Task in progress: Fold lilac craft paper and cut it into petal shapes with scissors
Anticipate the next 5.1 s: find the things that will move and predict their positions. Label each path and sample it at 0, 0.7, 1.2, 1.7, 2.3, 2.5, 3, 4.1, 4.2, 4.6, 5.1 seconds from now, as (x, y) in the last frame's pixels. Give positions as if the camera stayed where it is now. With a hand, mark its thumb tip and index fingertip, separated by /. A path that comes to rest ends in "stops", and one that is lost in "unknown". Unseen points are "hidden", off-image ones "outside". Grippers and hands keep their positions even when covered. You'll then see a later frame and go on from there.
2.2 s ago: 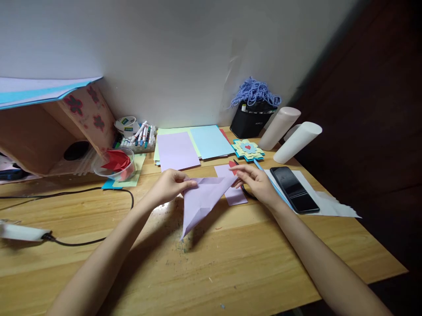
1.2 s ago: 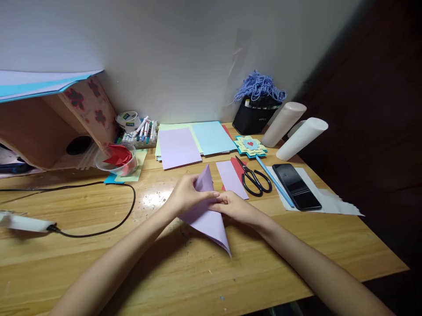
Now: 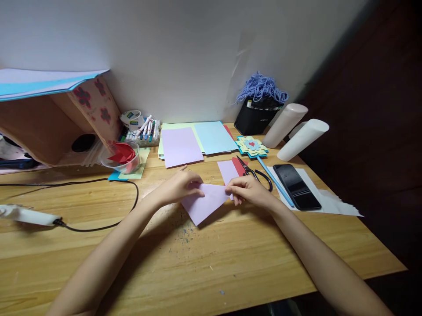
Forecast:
folded lilac craft paper: (203, 202) (203, 204) (196, 219) (193, 209) (202, 225) (202, 225) (200, 224) (199, 228) (200, 230) (213, 225) (204, 203)
left hand: (204, 193)/(203, 188) (203, 190)/(195, 197) (220, 202)/(210, 204) (211, 174)/(226, 200) (217, 196)/(202, 202) (216, 196)/(201, 202) (216, 196)/(200, 202) (221, 196)/(209, 202) (221, 196)/(210, 201) (219, 193)/(209, 198) (208, 164)/(198, 172)
right hand: (226, 189)/(229, 197) (234, 182)/(230, 177) (227, 190)/(223, 186) (234, 181)/(235, 183) (222, 188)/(224, 188) (222, 186)/(222, 188) (224, 186)/(222, 185) (229, 178)/(229, 201) (230, 177)/(230, 200) (216, 190)/(221, 203) (214, 193)/(224, 205)

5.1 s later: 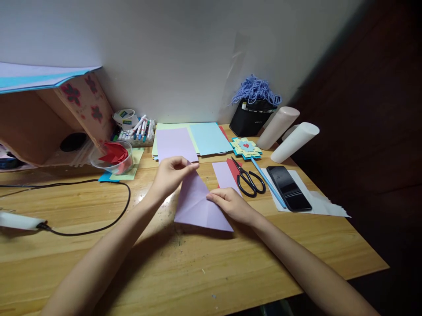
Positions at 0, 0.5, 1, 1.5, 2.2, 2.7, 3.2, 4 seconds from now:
folded lilac craft paper: (196, 205) (194, 205) (199, 201) (209, 210) (209, 197) (216, 193) (225, 175) (207, 188)
left hand: (201, 166)/(191, 174) (192, 185)/(190, 179) (204, 184)/(196, 190) (212, 192)/(210, 198) (206, 182)/(206, 190) (196, 182)/(194, 190) (176, 166)/(176, 168) (200, 181)/(192, 188)
right hand: (207, 195)/(217, 207) (211, 195)/(212, 203) (224, 176)/(222, 180) (218, 189)/(218, 190) (226, 177)/(224, 172) (231, 174)/(232, 176) (244, 164)/(246, 168) (212, 195)/(209, 183)

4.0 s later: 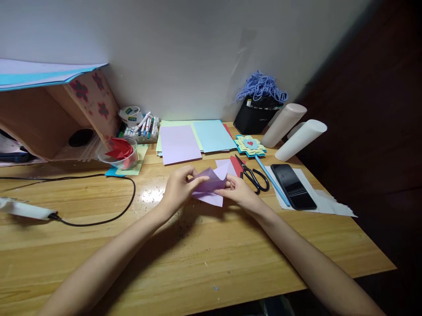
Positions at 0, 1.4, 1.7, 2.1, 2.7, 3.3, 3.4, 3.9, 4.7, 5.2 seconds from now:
folded lilac craft paper: (211, 183) (192, 187) (194, 185) (193, 187) (193, 199) (188, 198) (187, 199) (189, 204) (194, 202) (185, 213)
left hand: (204, 176)/(196, 183) (176, 194)/(183, 190) (169, 191)/(185, 188) (184, 197)/(185, 190) (178, 191)/(184, 195) (181, 193)/(183, 202) (180, 193)/(182, 204) (188, 200)/(188, 201) (189, 201)/(185, 198) (187, 203)/(184, 197)
right hand: (215, 191)/(212, 179) (212, 198)/(211, 197) (211, 191)/(216, 193) (207, 200)/(204, 195) (204, 210)/(200, 206) (201, 213)/(188, 211) (200, 217)/(188, 218) (196, 224)/(193, 227) (198, 211)/(198, 196) (197, 212)/(186, 193)

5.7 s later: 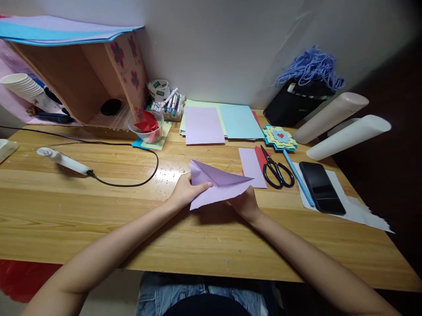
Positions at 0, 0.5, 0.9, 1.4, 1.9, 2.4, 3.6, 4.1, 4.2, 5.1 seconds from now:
folded lilac craft paper: (216, 185) (209, 180) (217, 194) (223, 185) (221, 173) (227, 167) (229, 167) (234, 167) (234, 165) (226, 163)
left hand: (212, 184)/(208, 179) (204, 175)/(200, 174) (208, 182)/(210, 182) (205, 174)/(205, 177) (210, 176)/(210, 184) (210, 181)/(210, 171) (203, 186)/(215, 179) (202, 183)/(213, 177) (197, 180)/(210, 174) (208, 188)/(217, 180)
right hand: (220, 189)/(222, 181) (233, 178)/(221, 170) (220, 185)/(214, 178) (228, 181)/(224, 178) (219, 184)/(218, 176) (225, 177)/(221, 174) (230, 178)/(225, 176) (229, 180)/(226, 176) (233, 184)/(231, 169) (230, 184)/(221, 183)

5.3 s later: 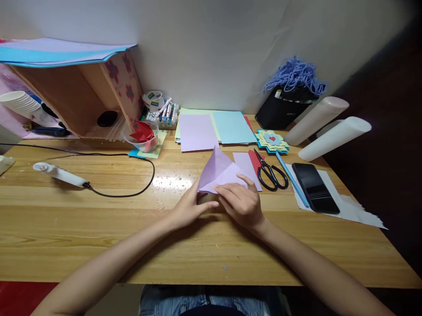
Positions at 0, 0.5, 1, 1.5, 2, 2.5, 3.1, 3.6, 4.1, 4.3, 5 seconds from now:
folded lilac craft paper: (220, 173) (213, 177) (209, 181) (210, 183) (212, 178) (212, 178) (211, 177) (209, 185) (212, 191) (213, 187) (208, 190)
left hand: (217, 203)/(214, 178) (208, 189)/(217, 190) (193, 186)/(194, 186) (197, 191)/(202, 188) (207, 188)/(212, 181) (203, 185)/(209, 183) (205, 185)/(208, 183) (206, 188)/(208, 188) (204, 184)/(207, 190) (199, 180)/(203, 187) (203, 182)/(204, 188)
right hand: (222, 193)/(213, 191) (213, 198)/(204, 192) (227, 196)/(219, 197) (222, 194)/(227, 192) (221, 184)/(222, 188) (221, 185)/(219, 184) (220, 186)/(216, 180) (218, 198)/(213, 195) (221, 194)/(220, 185) (221, 192)/(234, 172) (215, 199)/(213, 178)

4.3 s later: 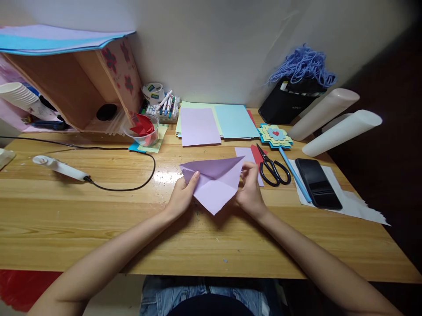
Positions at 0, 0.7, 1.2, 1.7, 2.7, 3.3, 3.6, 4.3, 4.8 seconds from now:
folded lilac craft paper: (214, 182) (209, 184) (201, 188) (194, 184) (203, 183) (203, 181) (206, 179) (203, 183) (206, 180)
left hand: (200, 175)/(204, 181) (204, 177)/(205, 182) (205, 180)/(199, 173) (205, 181)/(200, 174) (209, 184)/(208, 179) (211, 186)/(209, 185) (205, 178)/(210, 181) (202, 175)/(203, 184) (212, 192)/(208, 176)
right hand: (222, 186)/(236, 167) (216, 194)/(215, 172) (210, 199)/(207, 175) (204, 203)/(203, 178) (210, 197)/(215, 187) (215, 193)/(217, 190) (218, 185)/(220, 187) (213, 189)/(217, 176) (213, 188)/(214, 180)

